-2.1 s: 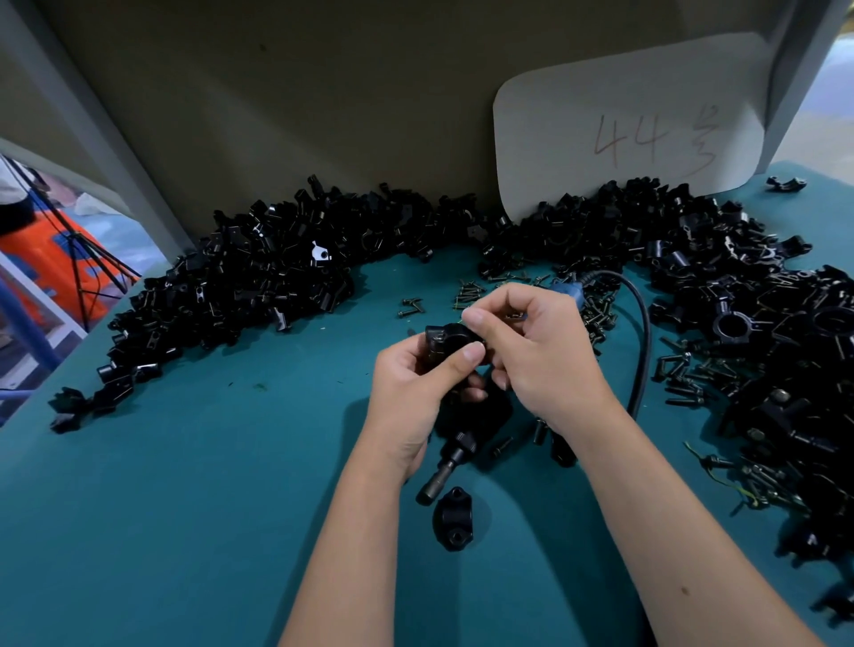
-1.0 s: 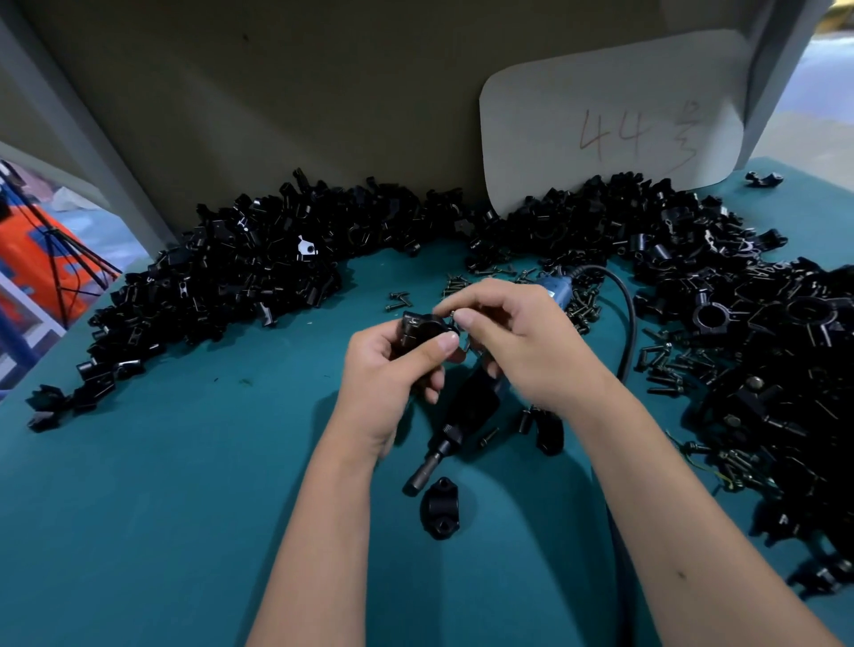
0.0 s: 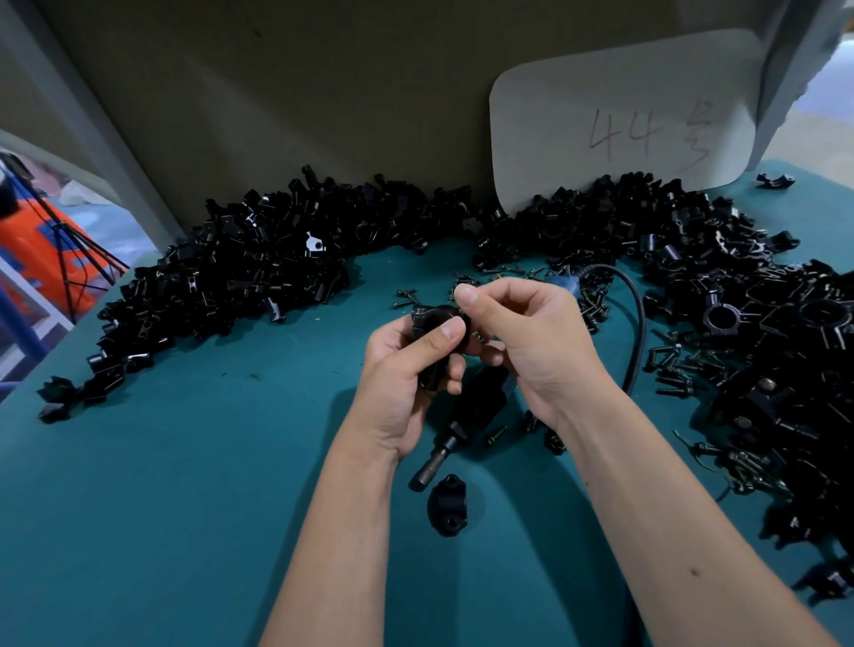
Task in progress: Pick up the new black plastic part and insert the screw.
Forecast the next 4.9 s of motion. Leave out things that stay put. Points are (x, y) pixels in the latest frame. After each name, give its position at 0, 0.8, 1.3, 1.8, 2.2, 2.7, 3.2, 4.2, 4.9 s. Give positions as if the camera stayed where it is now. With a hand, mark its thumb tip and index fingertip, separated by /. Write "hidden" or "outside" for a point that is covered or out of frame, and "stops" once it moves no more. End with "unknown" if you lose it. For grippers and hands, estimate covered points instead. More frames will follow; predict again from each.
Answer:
black plastic ring clamp: (435, 339) (419, 352) (418, 352) (420, 350) (420, 353) (420, 351) (430, 350) (438, 339) (437, 339)
left hand: (461, 325)/(466, 327) (436, 326)/(467, 348) (432, 325)/(466, 351) (435, 323)/(467, 344) (437, 329)/(467, 346) (450, 331)/(468, 345) (448, 331)/(466, 336) (465, 326)/(472, 329) (473, 335)/(469, 335)
right hand: (460, 292)/(468, 312) (457, 294)/(455, 314) (458, 305)/(446, 309) (458, 293)/(451, 321) (449, 308)/(441, 313) (456, 303)/(436, 310) (456, 297)/(454, 316) (461, 299)/(459, 307) (455, 292)/(467, 319)

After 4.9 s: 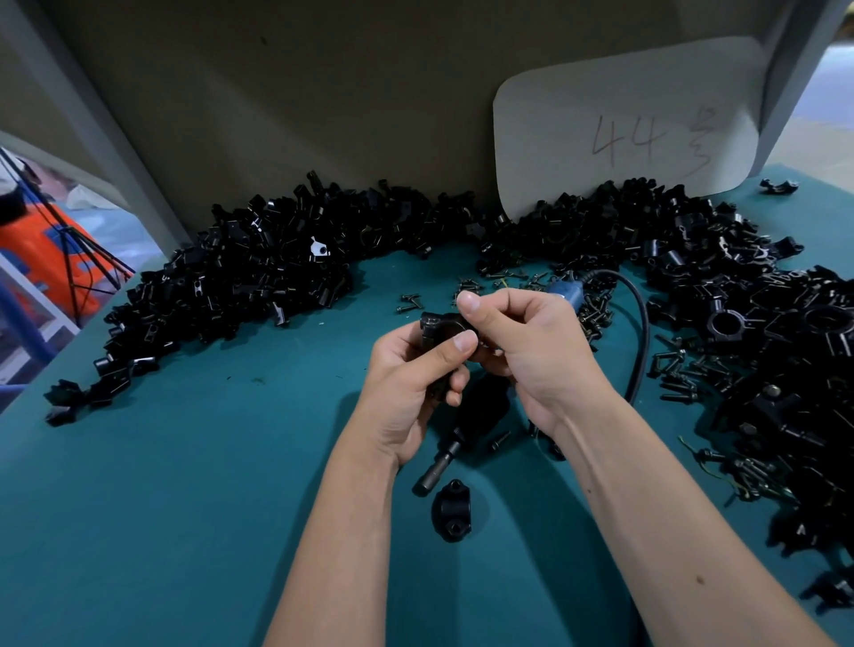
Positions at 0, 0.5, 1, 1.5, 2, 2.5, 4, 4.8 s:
black plastic ring clamp: (442, 344) (434, 343) (439, 347) (445, 343) (447, 346) (437, 356) (425, 362) (433, 360)
small dark metal screw: hidden (463, 311) (464, 317) (478, 322) hidden hidden (409, 337) (412, 333)
left hand: (477, 340)/(474, 340) (457, 325)/(463, 328) (474, 346)/(463, 332) (478, 349)/(478, 342) (485, 353)/(479, 344) (469, 352)/(473, 342) (449, 356)/(449, 362) (450, 345)/(467, 357)
right hand: (459, 298)/(471, 324) (468, 299)/(443, 303) (464, 304)/(457, 311) (475, 296)/(464, 317) (464, 306)/(468, 327) (460, 307)/(450, 322) (449, 321)/(469, 350) (471, 307)/(454, 305)

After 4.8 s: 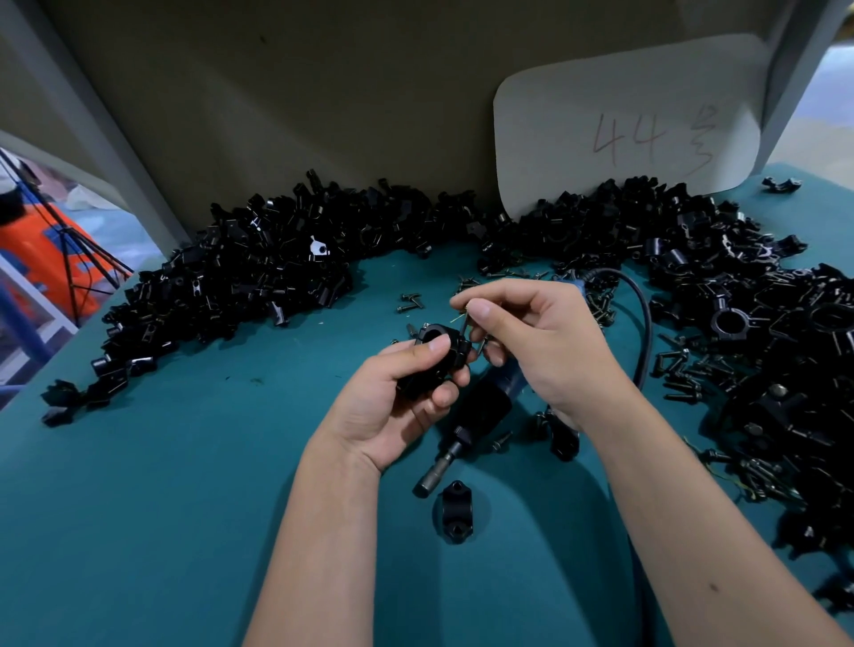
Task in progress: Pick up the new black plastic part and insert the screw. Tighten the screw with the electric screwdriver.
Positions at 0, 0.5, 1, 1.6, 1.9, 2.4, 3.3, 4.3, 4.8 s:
black plastic ring clamp: (434, 359) (435, 361) (431, 358) (435, 356) (439, 357) (438, 358) (433, 348) (427, 335) (409, 347)
blue electric screwdriver: (503, 378) (503, 378) (503, 378) (503, 378) (503, 378) (503, 378) (503, 378) (507, 369) (562, 294)
left hand: (451, 344)/(468, 357) (450, 344)/(472, 358) (445, 342)/(467, 350) (451, 339)/(473, 353) (455, 340)/(468, 352) (454, 340)/(475, 353) (453, 340)/(454, 343) (472, 342)/(438, 343) (403, 298)/(422, 345)
right hand: (472, 305)/(455, 304) (473, 308)/(458, 314) (475, 283)/(478, 336) (490, 287)/(470, 308) (482, 284)/(482, 320) (463, 312)/(475, 336) (467, 299)/(485, 337) (487, 324)/(570, 310) (561, 263)/(566, 282)

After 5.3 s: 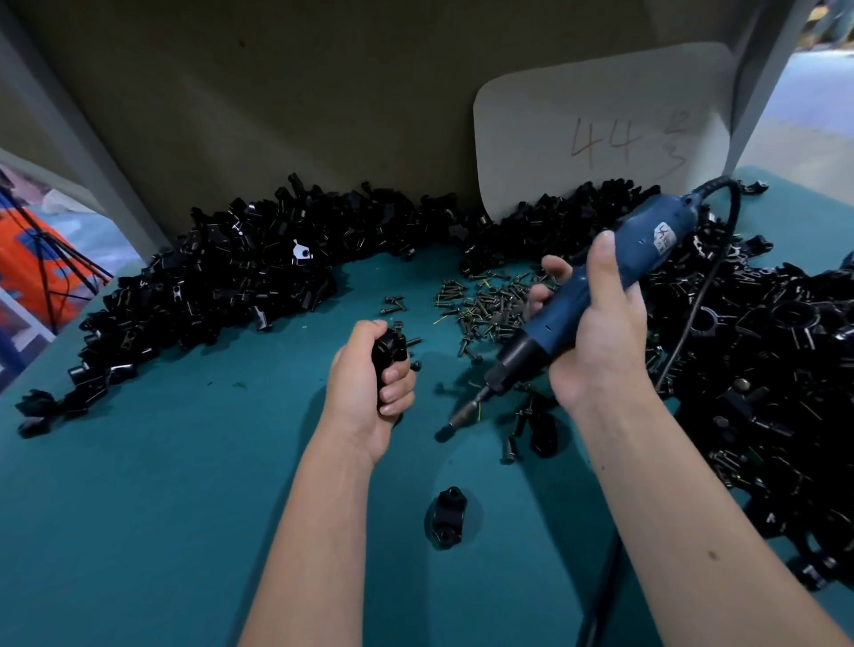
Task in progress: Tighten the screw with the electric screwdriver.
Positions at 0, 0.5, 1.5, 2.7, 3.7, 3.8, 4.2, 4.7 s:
black plastic ring clamp: (390, 354) (393, 353) (424, 382) (425, 389) stops
blue electric screwdriver: (580, 300) (545, 311) (626, 299) (621, 295) (613, 279) (611, 282) (613, 287) (612, 274)
left hand: (387, 329)/(381, 353) (390, 327)/(383, 355) (437, 363)/(418, 383) stops
right hand: (591, 238)/(578, 248) (603, 257)/(544, 265) (626, 231)/(621, 265) (614, 239)/(625, 271) (618, 215)/(619, 250) (619, 215)/(619, 252) (616, 225)/(618, 257) (604, 214)/(615, 241)

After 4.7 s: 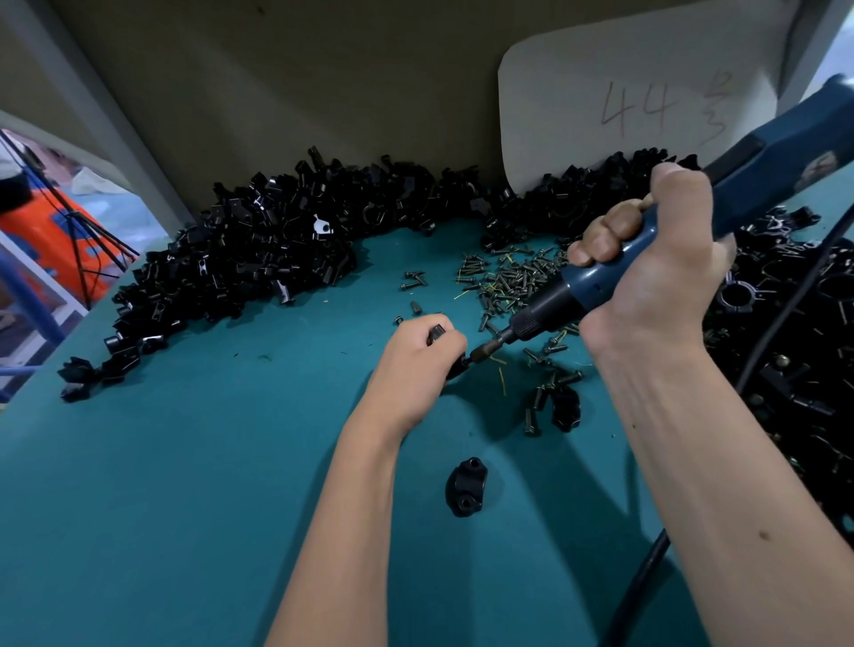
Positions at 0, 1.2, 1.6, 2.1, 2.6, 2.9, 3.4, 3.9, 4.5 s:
black plastic ring clamp: (451, 359) (446, 362) (446, 363) (445, 363) (453, 355) (459, 351) (459, 383) (457, 384) (462, 372)
blue electric screwdriver: (646, 241) (641, 241) (640, 239) (639, 235) (672, 223) (661, 242) (652, 245) (645, 257) (648, 256)
left hand: (460, 341)/(438, 357) (462, 340)/(450, 349) (459, 336)/(448, 348) (456, 337)/(444, 349) (475, 317)/(458, 337) (465, 318)/(477, 337) (469, 339)/(498, 392) (465, 352)/(485, 393) (456, 327)/(473, 377)
right hand: (639, 178)/(650, 208) (638, 176)/(645, 207) (634, 175)/(643, 209) (634, 173)/(640, 210) (731, 95)/(696, 163) (693, 139)/(673, 196) (673, 164)/(670, 203) (653, 184)/(658, 220) (661, 185)/(661, 223)

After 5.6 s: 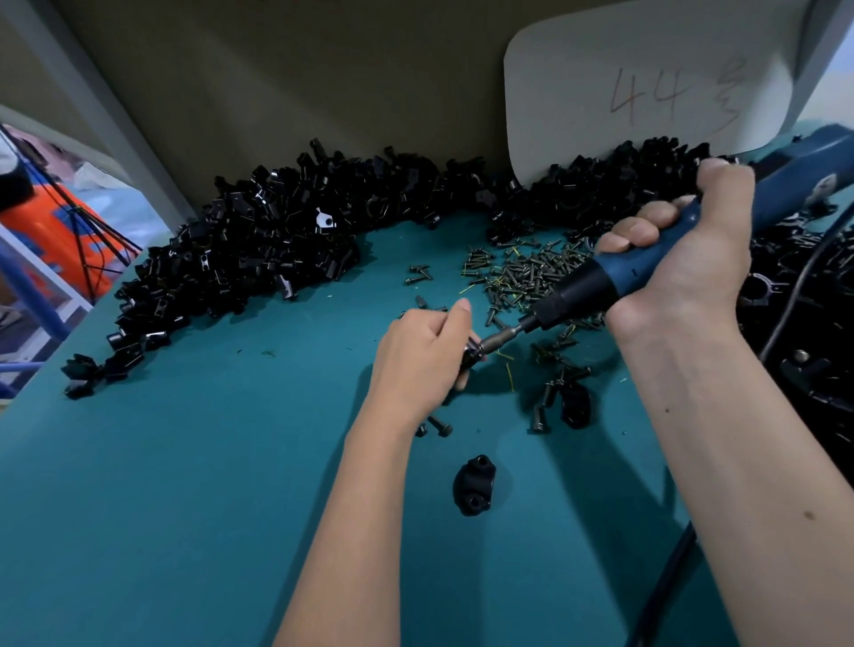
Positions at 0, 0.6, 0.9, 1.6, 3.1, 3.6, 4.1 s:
black plastic ring clamp: (468, 356) (467, 356) (467, 361) (398, 323) (431, 361) (433, 369) (418, 355)
blue electric screwdriver: (667, 244) (659, 248) (653, 248) (596, 256) (627, 274) (629, 273) (644, 268)
left hand: (464, 303)/(480, 351) (446, 299)/(445, 358) (443, 300)/(446, 357) (371, 281)/(415, 305) (432, 334)/(431, 359) (435, 338)/(432, 365) (411, 326)/(433, 341)
right hand: (683, 166)/(682, 209) (674, 173)/(677, 213) (665, 174)/(669, 215) (688, 207)/(588, 208) (614, 217)/(633, 242) (624, 220)/(642, 241) (657, 176)/(642, 225)

